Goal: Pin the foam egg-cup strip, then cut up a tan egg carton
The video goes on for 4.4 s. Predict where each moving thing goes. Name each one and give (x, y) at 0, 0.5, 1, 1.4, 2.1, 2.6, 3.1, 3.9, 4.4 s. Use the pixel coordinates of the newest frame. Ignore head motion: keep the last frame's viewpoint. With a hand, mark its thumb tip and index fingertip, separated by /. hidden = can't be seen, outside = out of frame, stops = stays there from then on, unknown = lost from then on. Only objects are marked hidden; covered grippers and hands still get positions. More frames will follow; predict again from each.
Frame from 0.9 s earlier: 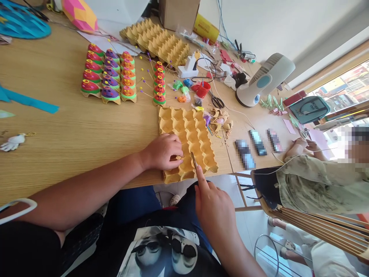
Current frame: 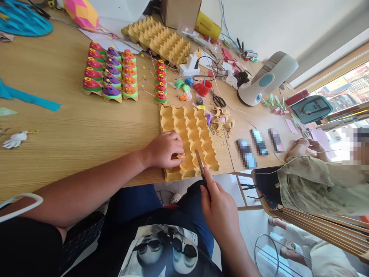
red utility knife: (202, 168) (197, 211) (210, 232) (201, 169) (199, 170) (196, 164) (198, 169) (198, 168) (197, 163)
right hand: (206, 188)/(205, 167) (203, 225)/(181, 210) (208, 232)/(196, 216) (206, 185)/(204, 166) (202, 186)/(200, 166) (202, 188)/(199, 165) (203, 188)/(200, 165) (201, 185)/(200, 164) (202, 185)/(199, 163)

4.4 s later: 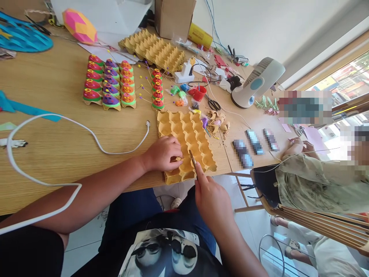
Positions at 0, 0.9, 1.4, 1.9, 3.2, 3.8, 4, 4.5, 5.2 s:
red utility knife: (195, 165) (196, 169) (197, 171) (196, 171) (196, 171) (194, 164) (196, 172) (196, 171) (199, 174)
right hand: (201, 186)/(198, 165) (201, 189)/(198, 168) (202, 191)/(198, 169) (201, 190)/(198, 169) (201, 192)/(198, 170) (199, 188)/(197, 166) (201, 193)/(198, 171) (202, 194)/(199, 172) (205, 195)/(201, 174)

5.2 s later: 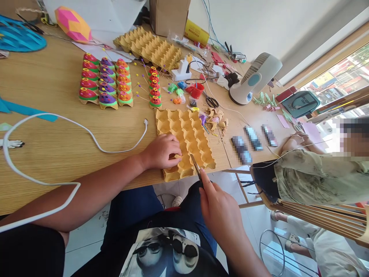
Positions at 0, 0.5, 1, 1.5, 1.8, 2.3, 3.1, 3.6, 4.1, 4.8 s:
red utility knife: (198, 170) (198, 169) (196, 166) (195, 162) stops
left hand: (180, 157)/(180, 157) (180, 157)/(180, 157) (180, 158)/(180, 157) (180, 158)/(179, 157) (180, 158)/(180, 157) (180, 158)/(180, 157) (180, 158)/(180, 157) (172, 176)/(175, 159) (172, 179)/(174, 168) (184, 156)/(189, 146)
right hand: (204, 191)/(200, 170) (203, 188)/(201, 168) (202, 186)/(198, 165) (200, 183)/(197, 163) (200, 184)/(197, 164) (199, 187)/(197, 166) (198, 186)/(196, 165) stops

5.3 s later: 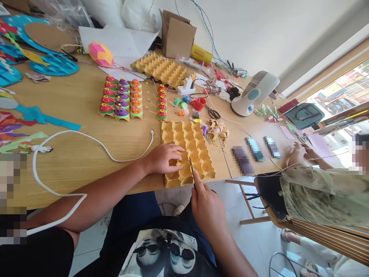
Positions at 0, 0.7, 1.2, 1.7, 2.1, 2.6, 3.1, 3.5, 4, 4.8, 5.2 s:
right hand: (196, 191)/(196, 172) (197, 192)/(196, 171) (197, 192)/(196, 172) (198, 195)/(197, 173) (201, 194)/(198, 173) (201, 193)/(198, 172) (202, 193)/(199, 172) (202, 194)/(199, 173) (201, 194)/(198, 172) (200, 196)/(198, 174) (200, 198)/(198, 175)

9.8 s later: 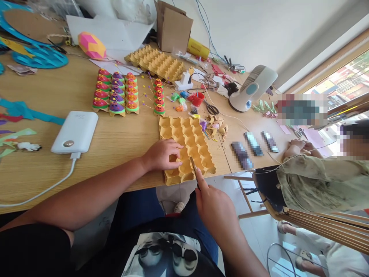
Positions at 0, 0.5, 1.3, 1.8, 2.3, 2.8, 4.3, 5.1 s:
red utility knife: (195, 169) (196, 171) (199, 169) (198, 169) (196, 168) (196, 170) (195, 170) (192, 162)
right hand: (202, 193)/(199, 171) (203, 191)/(199, 170) (205, 179)/(200, 164) (204, 181)/(200, 164) (204, 185)/(200, 166) (202, 188)/(200, 169) (199, 188)/(198, 169) (197, 181)/(196, 162)

